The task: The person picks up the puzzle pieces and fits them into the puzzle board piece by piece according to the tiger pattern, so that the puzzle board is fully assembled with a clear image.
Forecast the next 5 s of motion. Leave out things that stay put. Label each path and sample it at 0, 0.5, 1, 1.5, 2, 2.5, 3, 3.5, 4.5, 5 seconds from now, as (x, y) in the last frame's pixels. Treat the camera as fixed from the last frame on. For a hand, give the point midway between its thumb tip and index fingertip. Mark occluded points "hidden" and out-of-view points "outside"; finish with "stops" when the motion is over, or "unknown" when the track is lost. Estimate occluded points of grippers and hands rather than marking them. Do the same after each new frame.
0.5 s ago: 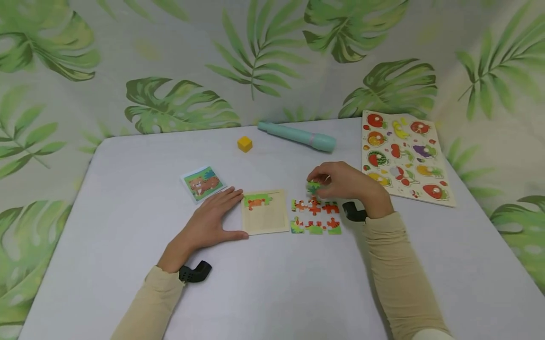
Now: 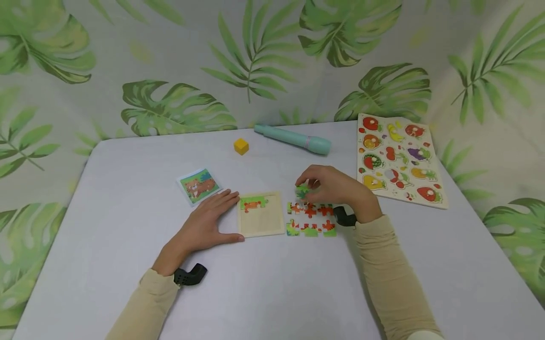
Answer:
green puzzle piece with blue leaves: (302, 191) (291, 194) (283, 196) (274, 200) (270, 202) stops
right hand: (303, 194) (295, 196) (285, 196) (276, 201) (274, 201) (273, 202) (273, 201) (275, 201) (293, 208) (294, 208)

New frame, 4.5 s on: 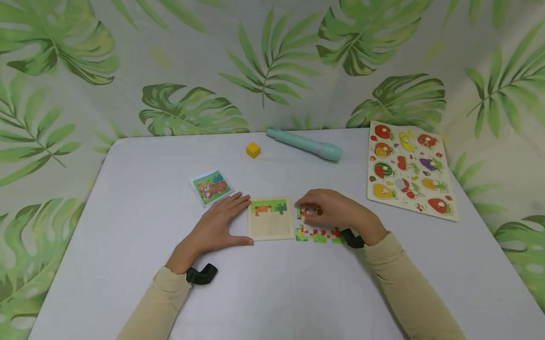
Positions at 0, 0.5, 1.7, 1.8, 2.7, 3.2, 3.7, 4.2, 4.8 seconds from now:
green and white tiger cheek puzzle piece: (302, 213) (302, 213) (302, 213) (302, 213) (295, 210) (289, 210) (278, 209) (271, 211) (264, 213)
right hand: (303, 213) (304, 213) (303, 214) (303, 214) (298, 212) (292, 211) (282, 210) (274, 211) (268, 214)

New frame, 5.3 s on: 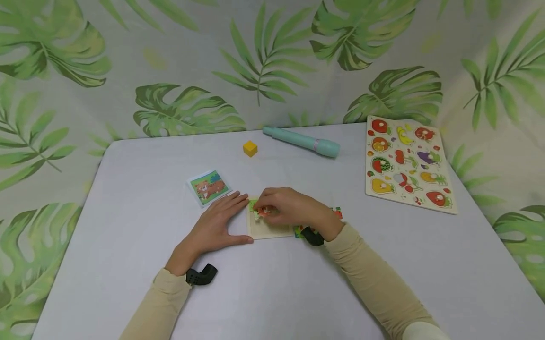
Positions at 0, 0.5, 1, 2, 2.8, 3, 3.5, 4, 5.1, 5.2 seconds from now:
right hand: (264, 213) (261, 216) (260, 216) (259, 217) (260, 216) (262, 215) (270, 212) (279, 212) (311, 210) (313, 210)

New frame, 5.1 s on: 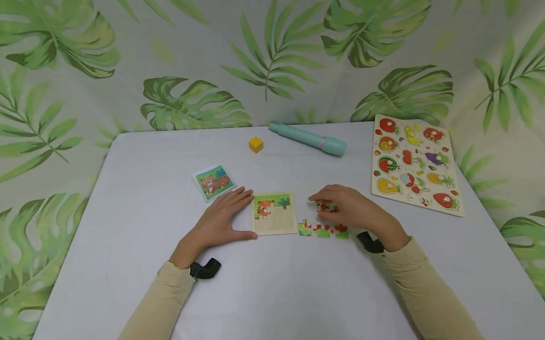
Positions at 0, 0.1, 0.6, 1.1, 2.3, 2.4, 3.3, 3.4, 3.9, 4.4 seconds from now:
orange tiger face and body puzzle piece: (323, 208) (323, 208) (323, 208) (323, 210) (322, 209) (321, 208) (308, 205) (306, 205) (296, 205) (286, 207)
right hand: (316, 209) (318, 209) (326, 209) (327, 210) (325, 209) (324, 208) (311, 205) (309, 205) (300, 204) (290, 205)

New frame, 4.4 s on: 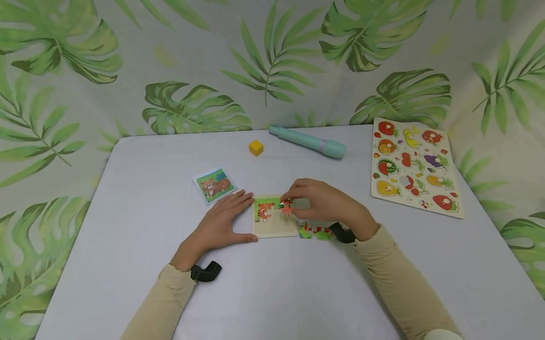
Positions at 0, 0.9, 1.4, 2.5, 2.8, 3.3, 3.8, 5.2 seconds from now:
orange tiger face and body puzzle piece: (286, 209) (278, 215) (276, 216) stops
right hand: (290, 207) (282, 212) (280, 214) (278, 216) (277, 216) (277, 215) (277, 216) (306, 209)

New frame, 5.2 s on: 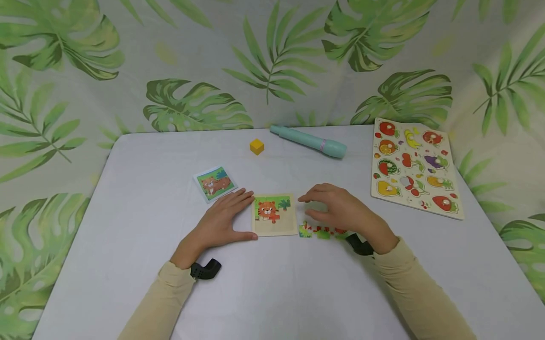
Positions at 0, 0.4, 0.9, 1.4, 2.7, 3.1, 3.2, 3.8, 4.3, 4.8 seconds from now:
orange tiger back puzzle piece: (341, 212) (341, 212) (341, 212) (341, 212) (339, 213) (339, 213) (339, 213) (334, 207) (323, 203) (313, 202)
right hand: (306, 208) (316, 207) (327, 210) (338, 212) (344, 214) (344, 214) (344, 213) (338, 208) (328, 204) (317, 202)

